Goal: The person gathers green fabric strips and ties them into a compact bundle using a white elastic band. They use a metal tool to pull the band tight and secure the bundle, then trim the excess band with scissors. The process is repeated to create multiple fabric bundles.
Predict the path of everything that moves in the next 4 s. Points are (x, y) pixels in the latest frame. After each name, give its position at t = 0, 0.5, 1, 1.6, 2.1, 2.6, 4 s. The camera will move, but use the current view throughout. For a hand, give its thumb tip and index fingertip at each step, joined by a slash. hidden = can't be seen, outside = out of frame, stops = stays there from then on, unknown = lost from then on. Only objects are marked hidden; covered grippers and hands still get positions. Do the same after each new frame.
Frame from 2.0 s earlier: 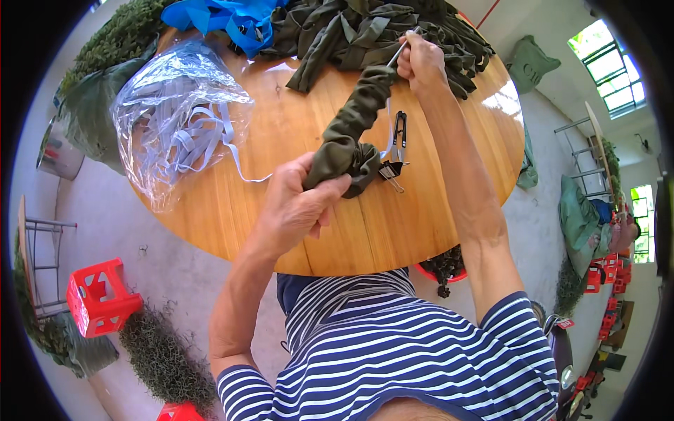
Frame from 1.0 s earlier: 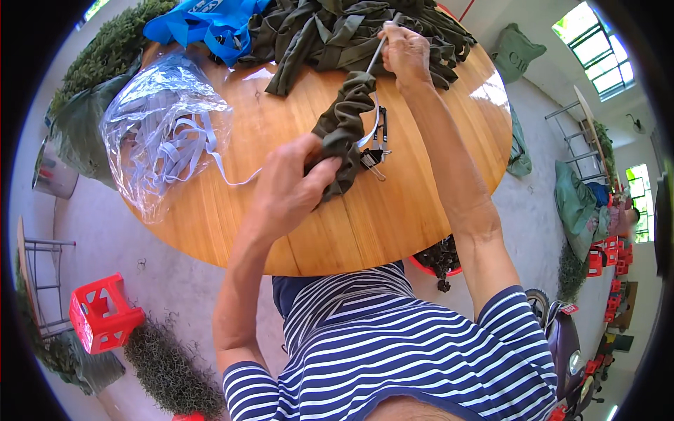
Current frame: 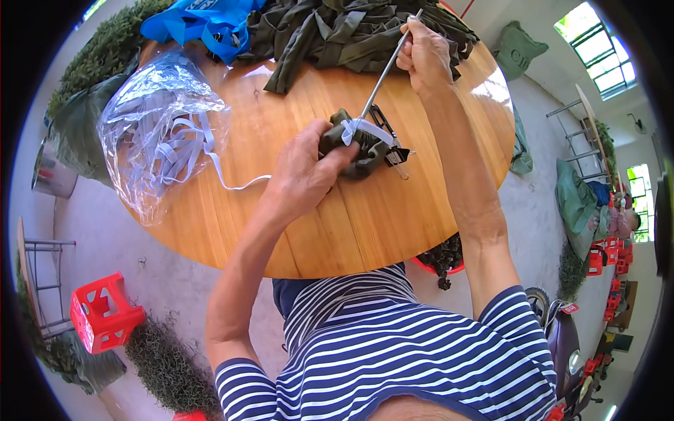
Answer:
gathered green fabric bundle: (350, 147) (290, 194) (307, 175) (310, 146) (181, 114) (309, 120) (326, 110)
thin metal threading rod: (389, 66) (486, 92) (434, 94) stops
white elastic band: (369, 129) (375, 141) (358, 152) (356, 137) (373, 65) hidden hidden
black binder clip: (397, 157) (397, 157) (338, 215) (346, 182) (218, 205) hidden (354, 146)
left hand: (348, 150)/(333, 159) (279, 207)/(275, 222) (319, 160)/(311, 176) (332, 157)/(314, 131) (120, 140)/(129, 98) (358, 60)/(320, 37) (344, 90)/(346, 80)
right hand: (412, 21)/(404, 31) (501, 80)/(499, 87) (354, 110)/(354, 110) (353, 135)/(363, 145) (472, 67)/(475, 78) (324, 130)/(338, 95) (349, 86)/(345, 55)

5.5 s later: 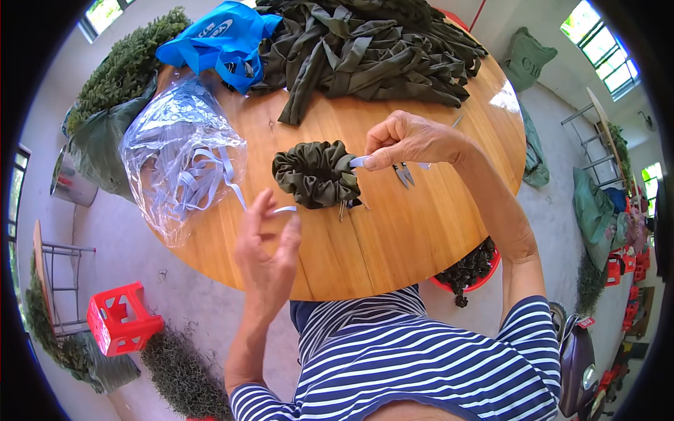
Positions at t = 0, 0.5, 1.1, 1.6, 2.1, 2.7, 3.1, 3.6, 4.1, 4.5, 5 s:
gathered green fabric bundle: (315, 175) (313, 217) (333, 228) (337, 218) stops
long green fabric tube: hidden hidden hidden hidden outside (265, 34) outside (311, 21) (353, 95) (348, 101) (357, 101)
thin metal threading rod: (457, 122) (457, 122) (457, 122) (459, 141) (487, 135) (465, 118) (400, 99) (437, 114) (437, 145) (421, 120) (429, 125)
white elastic band: (360, 162) (382, 160) (372, 201) (387, 189) (426, 196) (425, 211) (405, 222) (408, 229) (407, 231) (401, 225) (409, 234)
black binder clip: (351, 203) (352, 209) (362, 239) (368, 231) stops
left hand: (294, 222)/(271, 192) (339, 202)/(326, 200) (345, 239)/(337, 231) (335, 125)/(320, 110) outside unknown
right hand: (366, 166)/(376, 170) (411, 151)/(421, 149) (399, 186)/(402, 188) (451, 128)/(464, 119) (483, 123)/(483, 118) (445, 85)/(436, 91) (345, 99)/(346, 95) (371, 108)/(381, 111) (367, 135)/(365, 136) (381, 125)/(383, 131) (389, 117)/(391, 125)

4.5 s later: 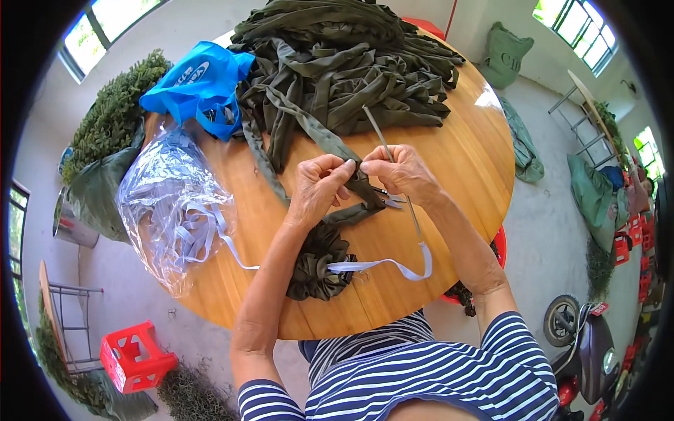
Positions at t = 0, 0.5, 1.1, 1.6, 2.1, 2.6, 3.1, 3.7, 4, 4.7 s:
long green fabric tube: (329, 142) (338, 141) (342, 145) (340, 139) (339, 142) (315, 136) (320, 139) (317, 149) (313, 146) (330, 150)
thin metal threading rod: (394, 168) (401, 172) (401, 171) (395, 181) (403, 170) (379, 187) (392, 202) (394, 221) (394, 209) (406, 220)
white elastic band: (392, 263) (400, 272) (404, 270) (407, 271) (402, 272) (400, 273) (402, 274) (404, 286) (403, 283) (409, 287)
left hand: (349, 161)/(350, 172) (331, 149)/(335, 165) (360, 172)/(362, 177) (343, 160)/(347, 172) (347, 158)/(348, 170) (326, 147)/(333, 155) (341, 154)/(342, 159) (327, 154)/(331, 159) (327, 152)/(329, 159) (356, 168)/(356, 176)
right hand: (364, 163)/(367, 168) (371, 153)/(374, 161) (370, 165)/(373, 169) (368, 185)/(371, 186) (375, 163)/(380, 170) (369, 180)/(362, 163) (365, 178)/(358, 158) (362, 177)/(357, 156) (371, 190)/(359, 162) (371, 182)/(359, 155)

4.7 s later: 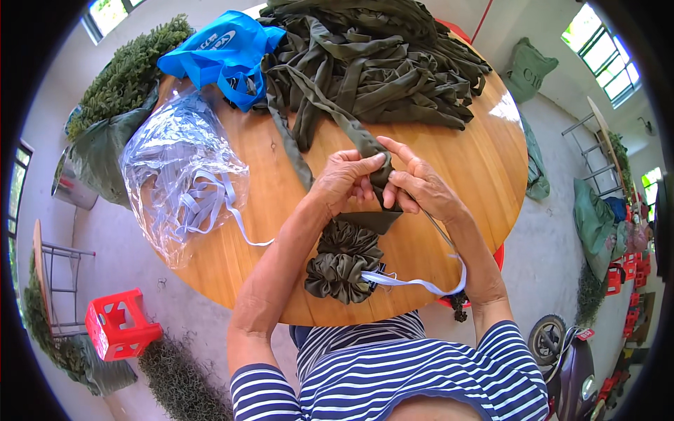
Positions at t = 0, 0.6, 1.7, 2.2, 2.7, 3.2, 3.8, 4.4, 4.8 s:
long green fabric tube: (356, 135) (354, 136) (346, 130) (345, 133) (341, 150) (336, 143) (319, 144) (358, 138) (357, 145)
thin metal threading rod: (427, 216) (413, 200) hidden hidden hidden hidden hidden hidden hidden
white elastic band: (421, 283) (422, 270) (414, 271) (414, 272) (419, 254) (406, 246) (392, 215) (413, 230) (413, 230)
left hand: (380, 156)/(378, 165) (349, 128)/(359, 139) (351, 132)/(353, 150) (351, 129)/(356, 146) (318, 113)/(339, 129) (301, 106)/(319, 117) (241, 105)/(257, 107) (356, 131)/(367, 148) (321, 116)/(336, 125)
right hand: (394, 173)/(384, 144) (398, 160)/(380, 148) (384, 165)/(383, 153) (386, 162)/(382, 154) (389, 178)/(381, 187) (395, 176)/(392, 178) (423, 184)/(425, 182) (382, 166)/(380, 139) (393, 165)/(386, 153)

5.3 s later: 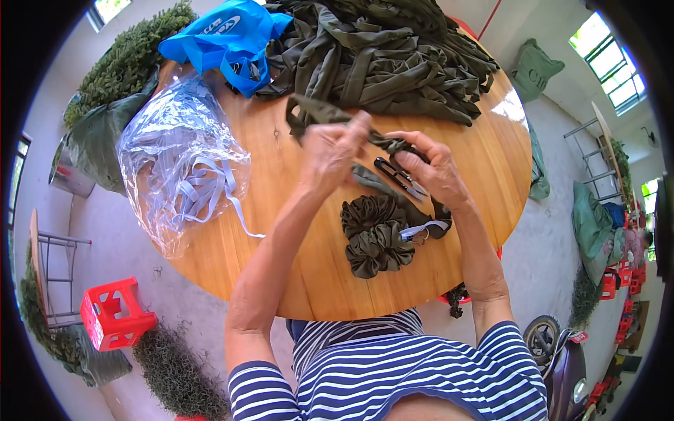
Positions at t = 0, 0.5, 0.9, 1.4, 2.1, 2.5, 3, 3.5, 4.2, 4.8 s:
long green fabric tube: (374, 137) (358, 134) (377, 126) (374, 148) (362, 145) (376, 128) (370, 136) (384, 132) (383, 151) (379, 140)
left hand: (369, 119)/(361, 153) (280, 101)/(286, 116) (327, 91)/(324, 133) (342, 116)/(348, 127) (300, 94)/(308, 106) (338, 101)/(356, 116) (339, 115)/(342, 110) (347, 105)/(361, 109) (372, 134)/(376, 129) (354, 120)/(352, 109)
right hand: (397, 157)/(388, 140) (429, 151)/(415, 146) (438, 147)/(426, 144) (395, 175)/(390, 166) (412, 187)/(412, 186) (404, 155)/(394, 135) (400, 165)/(393, 142) (414, 161)/(405, 138) (395, 160)/(391, 134) (403, 164)/(397, 148)

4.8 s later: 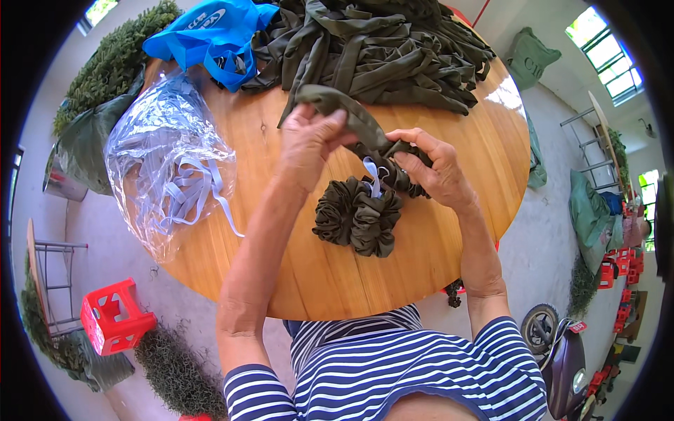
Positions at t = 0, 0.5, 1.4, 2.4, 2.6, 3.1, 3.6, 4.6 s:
long green fabric tube: (371, 132) (362, 135) (378, 143) (391, 123) (383, 133) (380, 179) (368, 226) (383, 265)
left hand: (343, 111)/(342, 100) (313, 98)/(315, 91) (333, 104)/(337, 101) (305, 105)/(306, 132) (321, 108)/(324, 124) (304, 165)/(339, 144) (323, 193)/(306, 163) (315, 247)/(321, 210)
right hand: (397, 156)/(389, 139) (406, 181)/(398, 168) (402, 158)/(390, 148) (423, 155)/(408, 135) (407, 160)/(391, 137) (390, 204)/(371, 173) (395, 244)/(376, 221) (403, 292)/(390, 265)

